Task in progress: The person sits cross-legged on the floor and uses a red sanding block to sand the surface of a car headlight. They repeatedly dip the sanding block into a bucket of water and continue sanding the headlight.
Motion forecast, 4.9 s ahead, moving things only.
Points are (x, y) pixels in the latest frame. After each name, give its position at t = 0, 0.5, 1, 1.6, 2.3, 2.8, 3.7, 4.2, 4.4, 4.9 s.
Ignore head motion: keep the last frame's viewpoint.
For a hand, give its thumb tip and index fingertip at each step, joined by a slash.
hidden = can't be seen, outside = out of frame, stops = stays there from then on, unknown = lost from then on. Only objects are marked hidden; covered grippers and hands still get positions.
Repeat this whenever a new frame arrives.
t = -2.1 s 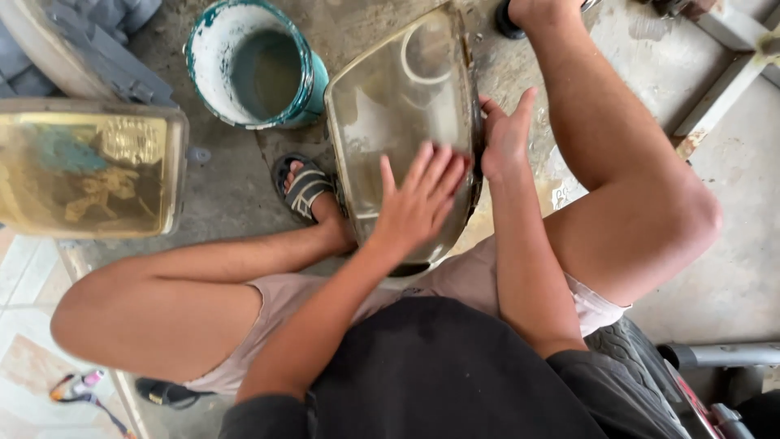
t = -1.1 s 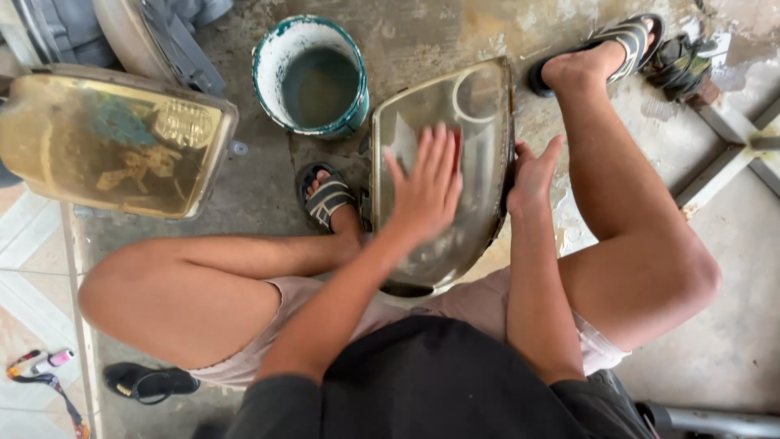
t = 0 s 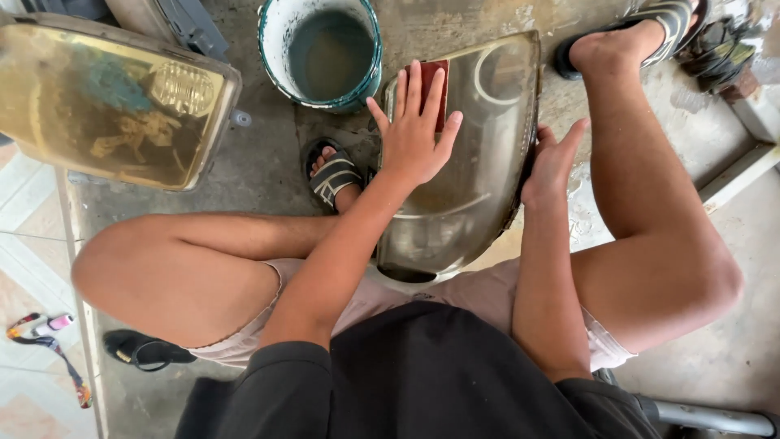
red sanding block: (427, 93) (418, 100) (410, 136) (403, 111) (404, 119) (410, 96) (409, 205) (429, 160) (433, 164) (458, 166)
left hand: (462, 120)/(442, 74) (460, 133)/(435, 80) (448, 167)/(421, 110) (443, 156)/(419, 96) (448, 162)/(417, 102) (456, 141)/(417, 83) (451, 247)/(418, 180) (477, 209)/(439, 136) (473, 212)/(446, 141) (494, 210)/(476, 141)
right hand: (592, 118)/(532, 127) (591, 118)/(532, 128) (568, 109)/(523, 123) (564, 109)/(521, 120) (548, 89)/(553, 111) (543, 102)/(522, 118) (539, 102)/(527, 127) stops

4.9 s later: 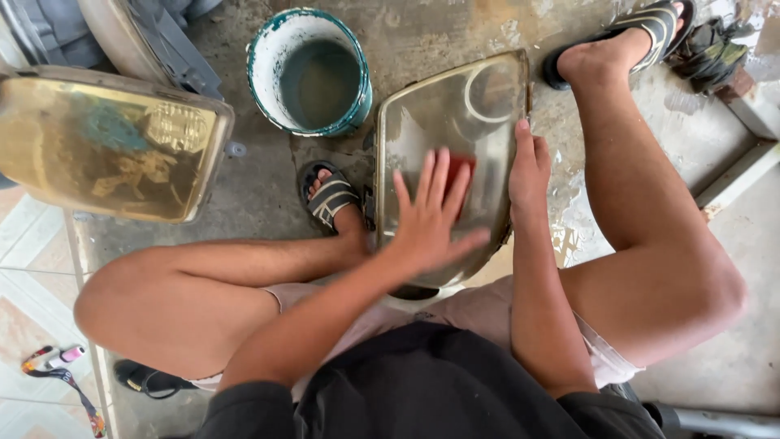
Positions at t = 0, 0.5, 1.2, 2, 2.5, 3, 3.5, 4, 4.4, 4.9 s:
red sanding block: (451, 183) (425, 142) (434, 121) (400, 107) (396, 147) (394, 163) (402, 171) (411, 110) (436, 111) (443, 118)
left hand: (489, 225)/(467, 158) (468, 184)/(438, 122) (490, 170)/(449, 98) (450, 145)/(410, 93) (440, 188)/(407, 136) (441, 204)/(401, 144) (449, 221)/(412, 154) (464, 158)/(424, 97) (472, 170)/(448, 106) (489, 158)/(458, 100)

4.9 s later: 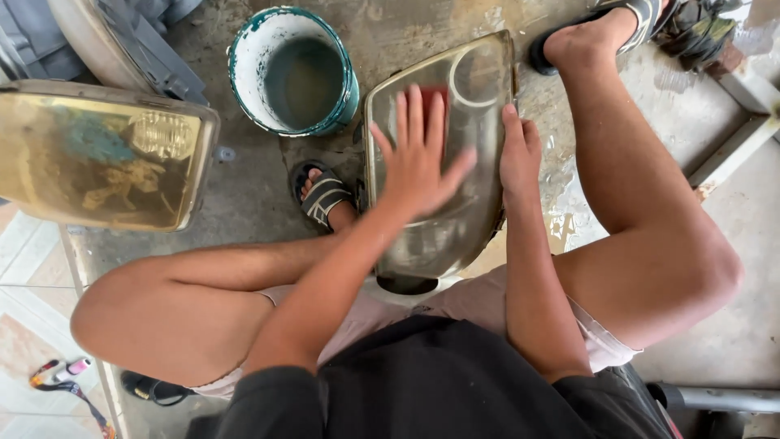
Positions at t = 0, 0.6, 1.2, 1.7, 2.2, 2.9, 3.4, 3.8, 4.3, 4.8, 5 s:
red sanding block: (425, 118) (422, 151) (403, 163) (389, 226) (384, 210) (428, 225) (448, 137) (461, 110) (486, 174) (486, 194) (494, 152)
left hand: (474, 156)/(439, 100) (460, 197)/(433, 139) (443, 197)/(410, 145) (433, 266)/(397, 208) (424, 263)/(396, 192) (454, 282)/(442, 217) (493, 206)/(464, 133) (495, 169)/(479, 104) (495, 238)/(505, 172) (489, 261)/(504, 193) (499, 215)/(508, 152)
right hand: (510, 112)/(501, 131) (509, 111)/(501, 133) (509, 111)/(501, 134) (511, 111)/(504, 134) (507, 111)/(499, 131) (509, 110)/(502, 133) (524, 110)/(507, 116) (563, 116)/(498, 127) (579, 130)/(509, 128) (582, 136)/(510, 120) (586, 140)/(509, 121)

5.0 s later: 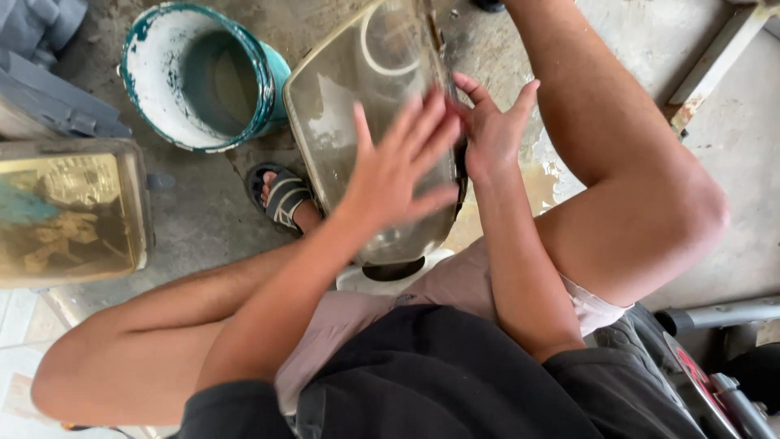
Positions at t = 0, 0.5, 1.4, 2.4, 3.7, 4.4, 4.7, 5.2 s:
red sanding block: (439, 122) (429, 170) (399, 151) (407, 226) (410, 219) (388, 209) (386, 198) (407, 224)
clear car headlight: (377, 129) (374, 134) (374, 145) (387, 142) stops
left hand: (458, 191)/(455, 119) (455, 238)/(446, 165) (429, 232)/(429, 168) (421, 284)/(425, 228) (457, 260)/(427, 204) (452, 251)/(411, 199) (453, 244)/(411, 190) (457, 263)/(427, 205)
right hand: (538, 87)/(452, 82) (532, 82)/(448, 81) (532, 85)/(446, 80) (524, 75)/(456, 83) (524, 73)/(449, 82) (508, 69)/(449, 85) (507, 67)/(451, 82) (503, 64)/(452, 80)

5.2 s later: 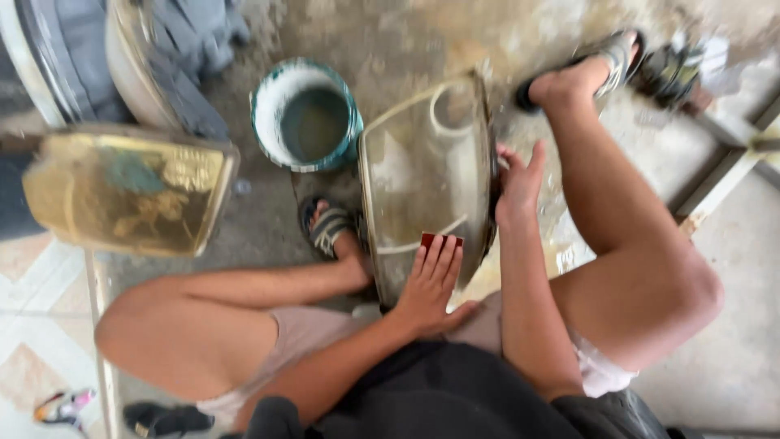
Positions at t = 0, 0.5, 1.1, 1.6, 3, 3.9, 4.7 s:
red sanding block: (440, 254) (424, 94) (406, 104) (395, 195) (435, 169) (457, 93) (447, 140)
left hand: (478, 298)/(461, 239) (480, 127)/(444, 81) (459, 136)/(425, 87) (439, 241)/(414, 186) (477, 228)/(460, 163) (492, 146)/(491, 99) (482, 201)/(468, 144)

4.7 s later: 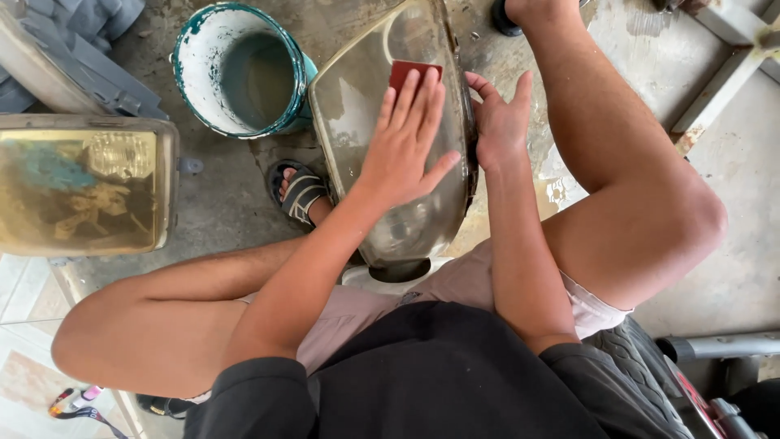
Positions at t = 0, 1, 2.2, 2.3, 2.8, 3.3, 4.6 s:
red sanding block: (413, 88) (377, 187) (371, 167) (379, 163) (426, 154) (302, 39) (279, 91)
clear car headlight: (392, 134) (395, 135) (411, 141) (416, 146) (443, 162) (439, 153) (453, 159)
left hand: (461, 154)/(438, 90) (414, 233)/(393, 177) (404, 203)/(403, 165) (403, 196)/(407, 159) (437, 174)/(439, 164) (265, 18)/(278, 5) (254, 49)/(276, 70)
right hand: (528, 74)/(463, 80) (525, 72)/(465, 83) (447, 97)/(481, 81) (450, 102)/(491, 86) (495, 138)/(507, 151) (501, 111)/(516, 121) (482, 89)/(506, 97)

